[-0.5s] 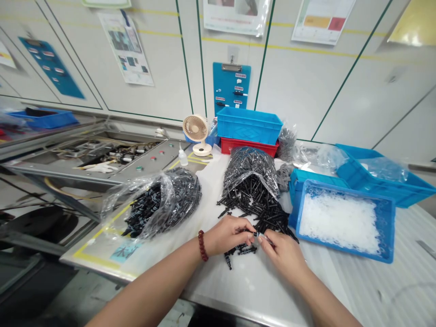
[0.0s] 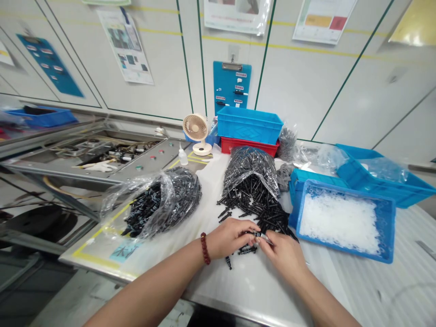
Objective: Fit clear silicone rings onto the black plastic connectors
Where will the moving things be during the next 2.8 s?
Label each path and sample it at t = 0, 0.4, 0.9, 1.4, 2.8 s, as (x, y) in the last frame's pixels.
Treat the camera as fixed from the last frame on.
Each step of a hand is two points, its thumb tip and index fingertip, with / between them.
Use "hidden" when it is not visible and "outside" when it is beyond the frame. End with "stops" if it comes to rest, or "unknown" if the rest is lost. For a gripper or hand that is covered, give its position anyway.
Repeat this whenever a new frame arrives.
silver metal ring applicator rod: (264, 237) (265, 234) (277, 227) (278, 225) (280, 223)
left hand: (254, 236)/(261, 233) (248, 229)/(254, 230) (253, 256)/(255, 234) (251, 245)/(246, 241) (234, 248)/(229, 246)
right hand: (259, 237)/(268, 249) (262, 235)/(268, 244) (273, 226)/(273, 233) (274, 225)/(273, 230) (274, 226)/(278, 233)

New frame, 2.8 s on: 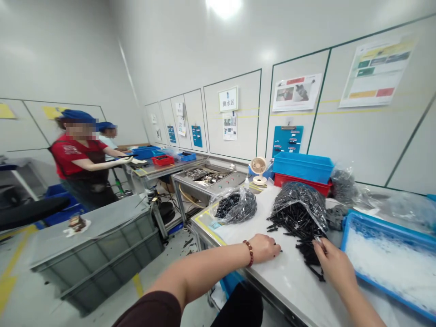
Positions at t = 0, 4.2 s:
left hand: (277, 254)/(274, 252) (310, 299)/(314, 302)

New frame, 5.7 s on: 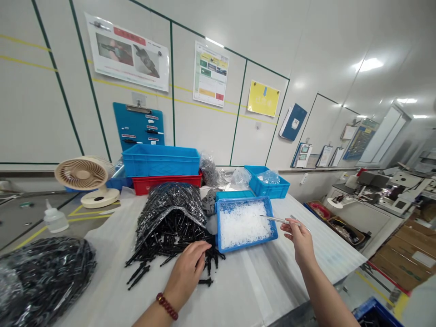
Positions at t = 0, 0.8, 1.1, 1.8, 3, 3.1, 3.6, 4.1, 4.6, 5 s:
silver metal ring applicator rod: (279, 220) (272, 217) (282, 216) (279, 214) (236, 251) (235, 253) (235, 267) (201, 282) (224, 276) (226, 272)
left hand: (202, 254)/(211, 247) (201, 253)/(210, 247) (201, 253)/(210, 247) (202, 254)/(211, 249) (215, 257)/(209, 266) (216, 259)/(209, 268) (221, 277)/(218, 272) (224, 282)/(218, 286) (214, 283)/(223, 274) (219, 281)/(223, 263)
right hand: (288, 219)/(285, 220) (280, 219)/(278, 219) (287, 216)/(285, 217) (280, 213)/(280, 213) (245, 245)/(244, 245) (243, 250)/(244, 243) (238, 265)/(240, 256) (211, 291)/(216, 259) (218, 276)/(212, 266) (228, 269)/(221, 265)

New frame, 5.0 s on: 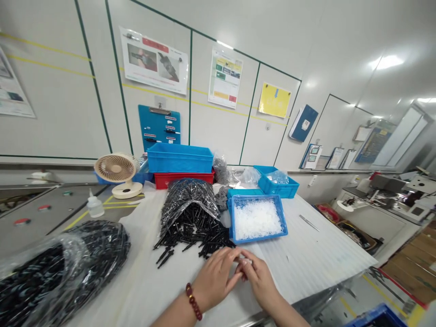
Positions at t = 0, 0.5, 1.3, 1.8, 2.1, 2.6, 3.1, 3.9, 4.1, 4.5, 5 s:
silver metal ring applicator rod: (242, 260) (279, 209) (286, 211) (282, 212) (280, 212) (281, 214) (277, 219) (252, 239) (247, 251) (247, 258) (235, 260)
left hand: (235, 268)/(239, 252) (229, 254)/(233, 239) (228, 253)/(234, 241) (226, 253)/(234, 242) (226, 254)/(236, 242) (226, 254)/(235, 242) (225, 251)/(234, 239) (226, 246)/(227, 233) (230, 252)/(229, 250) (239, 265)/(235, 263) (235, 265)/(237, 261)
right hand: (245, 257)/(236, 254) (288, 209)/(283, 210) (294, 212)/(287, 211) (285, 214)/(282, 211) (282, 215)/(279, 210) (281, 218)/(278, 212) (283, 226)/(280, 220) (265, 240)/(261, 240) (259, 245)/(257, 249) (255, 248)/(251, 250) (235, 264)/(229, 249)

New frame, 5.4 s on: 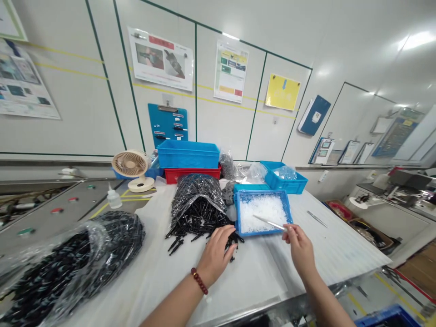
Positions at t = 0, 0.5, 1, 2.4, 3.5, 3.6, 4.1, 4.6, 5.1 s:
silver metal ring applicator rod: (271, 223) (286, 210) (285, 208) (281, 208) (252, 243) (252, 243) (247, 255) (280, 228) (279, 218)
left hand: (234, 244)/(236, 231) (232, 241)/(235, 230) (232, 242)/(237, 233) (231, 242)/(237, 233) (237, 243)/(235, 246) (239, 244)/(236, 248) (245, 255)/(243, 259) (235, 242)/(240, 232) (233, 241)/(238, 232)
right hand: (288, 227)/(281, 229) (299, 211)/(294, 214) (295, 210)/(291, 213) (292, 208)/(287, 211) (268, 237)/(265, 240) (268, 237)/(265, 241) (246, 251)/(244, 255) (295, 231)/(294, 238) (289, 218)/(290, 222)

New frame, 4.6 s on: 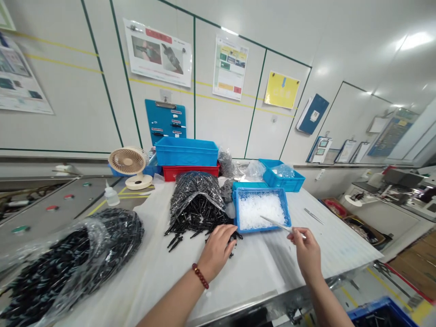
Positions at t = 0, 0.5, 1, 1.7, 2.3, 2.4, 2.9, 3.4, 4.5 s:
silver metal ring applicator rod: (278, 224) (278, 215) (270, 206) (279, 217) (276, 213) (272, 211) (276, 208) (269, 217) (246, 250)
left hand: (235, 239)/(239, 228) (233, 237)/(237, 229) (231, 237)/(236, 229) (231, 238)/(237, 231) (231, 239)/(237, 231) (230, 239)/(237, 231) (231, 238)/(236, 230) (232, 236)/(235, 225) (242, 252)/(235, 256)
right hand: (293, 228)/(291, 234) (288, 215)/(288, 219) (284, 205)/(282, 212) (293, 214)/(292, 223) (285, 211)/(285, 217) (281, 210)/(281, 216) (287, 210)/(287, 216) (282, 215)/(280, 222) (248, 245)/(245, 245)

